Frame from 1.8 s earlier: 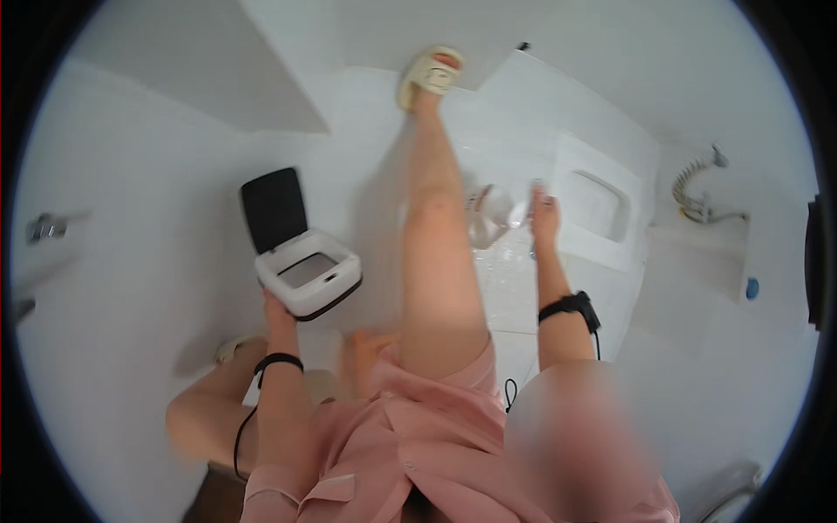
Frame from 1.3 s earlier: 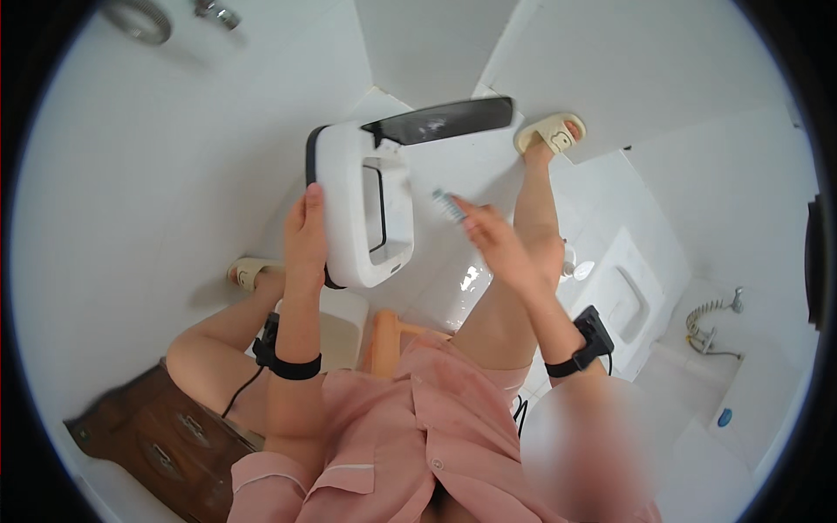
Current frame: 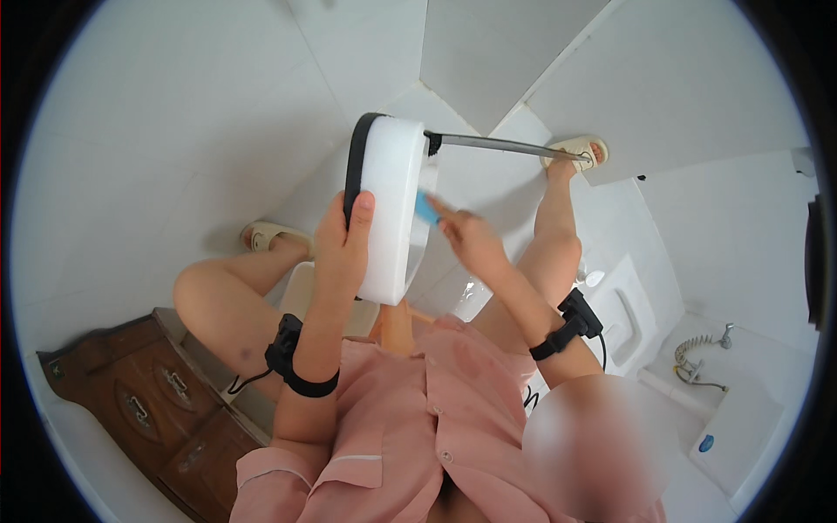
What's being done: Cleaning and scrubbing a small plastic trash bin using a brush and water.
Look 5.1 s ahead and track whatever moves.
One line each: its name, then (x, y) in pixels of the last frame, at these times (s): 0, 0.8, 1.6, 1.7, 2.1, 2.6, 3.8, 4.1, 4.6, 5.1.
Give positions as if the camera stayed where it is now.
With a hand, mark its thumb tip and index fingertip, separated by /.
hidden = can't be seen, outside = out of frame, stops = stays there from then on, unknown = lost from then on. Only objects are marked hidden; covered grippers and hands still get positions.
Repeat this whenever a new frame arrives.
white and black trash bin lid assembly: (391, 204) (393, 184) (401, 177) (395, 171) (389, 174) (393, 172) (373, 179) (345, 170) (416, 173) (449, 150)
blue scrub brush: (429, 209) (434, 200) (444, 205) (439, 196) (426, 220) (428, 222) (432, 168) (398, 230) (438, 201) (475, 245)
left hand: (368, 193)/(369, 207) (385, 221)/(388, 203) (368, 230)/(379, 209) (356, 222)/(374, 207) (399, 247)/(400, 210) (383, 244)/(385, 204) (395, 260)/(411, 211) (362, 253)/(375, 219) (359, 192)/(368, 182) (384, 221)/(353, 172)
right hand: (444, 228)/(432, 196) (423, 198)/(426, 196) (447, 220)/(420, 199) (453, 214)/(426, 191) (434, 239)/(418, 222) (434, 238)/(414, 221) (449, 191)/(411, 165) (412, 251)/(390, 226) (464, 223)/(457, 214) (465, 196)/(476, 182)

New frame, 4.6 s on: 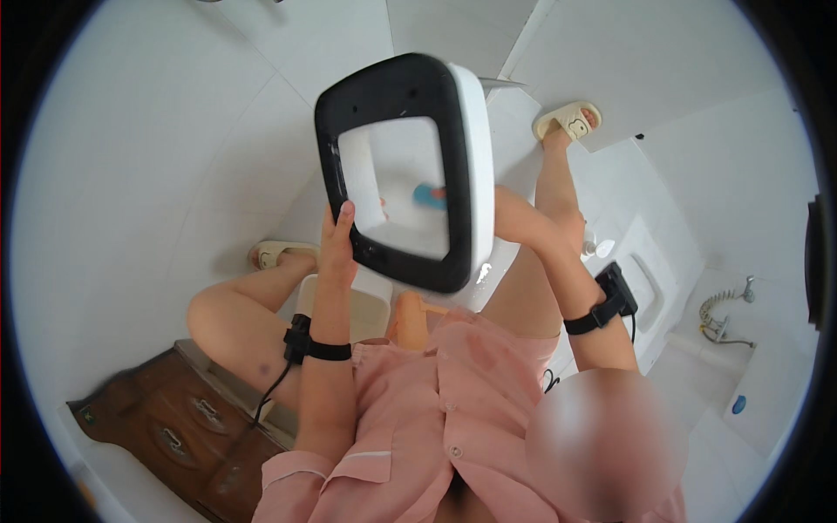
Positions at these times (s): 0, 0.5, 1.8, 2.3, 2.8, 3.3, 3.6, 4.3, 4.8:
white and black trash bin lid assembly: (405, 173) (435, 144) (374, 208) (380, 203) (386, 197) (376, 206) (378, 202) (375, 208) (374, 190)
blue scrub brush: (432, 196) (478, 234) (417, 236) (422, 231) (423, 241) (406, 251) (414, 247) (419, 252) (407, 227)
left hand: (352, 201)/(360, 189) (382, 225)/(342, 183) (392, 220)/(410, 200) (355, 224)/(393, 221) (374, 225)/(393, 221) (376, 247)/(374, 208) (374, 248)/(373, 210) (379, 252)/(370, 203) (383, 242)/(405, 231)
right hand: (462, 214)/(454, 206) (459, 186)/(469, 170) (441, 252)/(405, 237) (450, 233)/(417, 217) (449, 254)/(419, 239) (438, 262)/(408, 255) (443, 261)/(412, 256) (445, 256)/(420, 255) (443, 241)/(413, 228)

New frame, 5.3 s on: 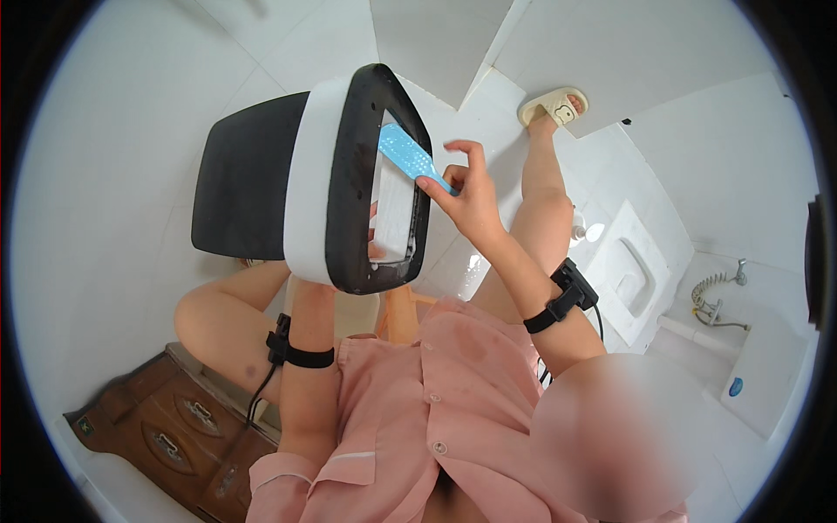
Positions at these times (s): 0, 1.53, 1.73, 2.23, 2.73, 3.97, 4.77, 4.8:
white and black trash bin lid assembly: (343, 180) (458, 192) (434, 184) (447, 177) (453, 176) (415, 144) (407, 163) (409, 162)
blue scrub brush: (411, 157) (430, 158) (385, 201) (399, 191) (405, 196) (385, 191) stops
left hand: (327, 218)/(354, 195) (407, 236)/(390, 213) (398, 234)/(380, 217) (408, 230)/(389, 212) (413, 229)/(393, 201) (410, 223)/(399, 204) (405, 226)/(406, 211) (404, 227)/(406, 210)
right hand: (423, 183)/(451, 134) (436, 210)/(430, 189) (413, 200)/(430, 210) (420, 185)/(439, 188) (429, 196)/(446, 198) (414, 202)/(423, 206) (424, 155)/(427, 147) (422, 159)/(424, 149)

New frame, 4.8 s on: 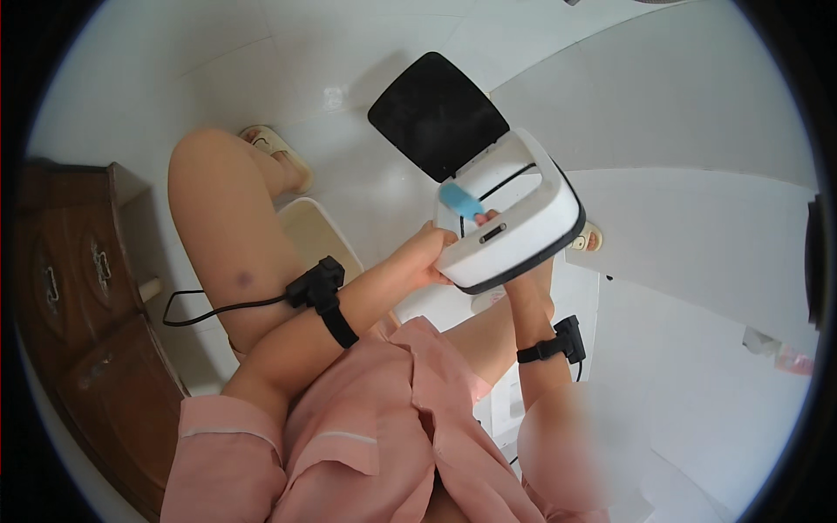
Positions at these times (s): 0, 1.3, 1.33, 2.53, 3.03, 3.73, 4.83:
white and black trash bin lid assembly: (500, 197) (510, 196) (513, 196) (520, 198) (544, 205) (529, 209) (536, 193)
blue scrub brush: (462, 203) (482, 207) (488, 209) (532, 166) (554, 180) (539, 193) (528, 151)
left hand: (462, 242)/(457, 225) (464, 239)/(455, 219) (468, 237)/(458, 217) (475, 245)/(462, 209) (492, 234)/(488, 227) (467, 193)/(464, 184) (478, 214)/(480, 224)
right hand: (518, 207)/(521, 199) (483, 220)/(493, 222) (492, 219)/(497, 219) (533, 184)/(521, 183) (552, 221)/(539, 201) (534, 204)/(514, 219) (540, 178)/(544, 199)

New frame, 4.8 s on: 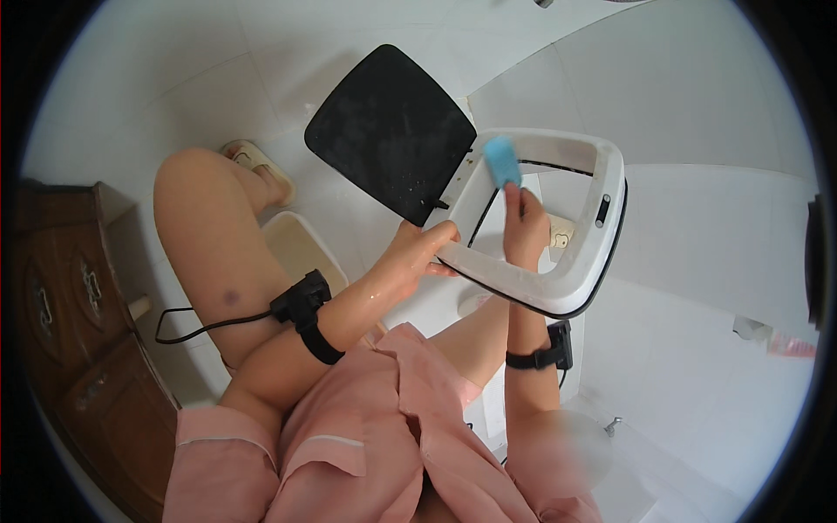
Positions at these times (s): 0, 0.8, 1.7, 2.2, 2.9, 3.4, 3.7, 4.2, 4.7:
white and black trash bin lid assembly: (510, 207) (498, 196) (462, 171) (418, 186) (428, 183) stops
blue scrub brush: (502, 165) (491, 182) (538, 222) (453, 202) (380, 210) (402, 164) (398, 175) (407, 161) (388, 192)
left hand: (455, 231)/(457, 240) (447, 224)/(445, 224) (424, 196)/(412, 181) (400, 198)/(379, 181) (388, 175)/(382, 158) (387, 179)/(387, 162) (386, 181)/(385, 163) stops
right hand: (514, 191)/(520, 211) (493, 203)/(496, 230) (539, 233)/(530, 232) (453, 220)/(466, 212) (369, 238)/(385, 212) (394, 193)/(407, 168) (392, 196)/(405, 173) (399, 182)/(409, 161) (392, 210)/(397, 184)

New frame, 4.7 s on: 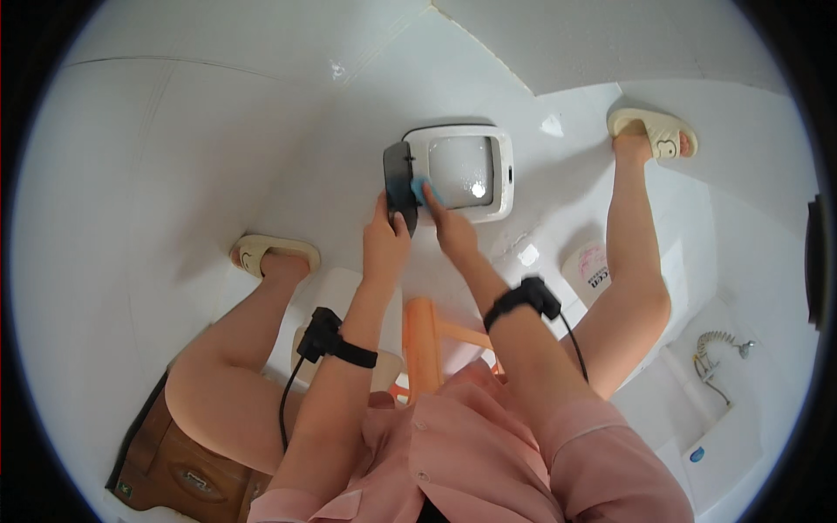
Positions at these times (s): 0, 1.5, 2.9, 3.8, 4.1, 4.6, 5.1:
blue scrub brush: (424, 191) (430, 146) (436, 217) (490, 216) (522, 185) (508, 166) (505, 168)
left hand: (402, 212)/(390, 191) (406, 217)/(397, 193) (406, 213)/(399, 182) (399, 215)/(390, 189) (400, 213)/(390, 187) (391, 207)/(389, 173) (389, 208)/(385, 176)
right hand: (439, 209)/(428, 177) (439, 179)/(437, 142) (435, 247)/(444, 212) (473, 245)/(495, 212) (506, 215)/(523, 185) (507, 211)/(510, 174) (503, 200)/(503, 167)

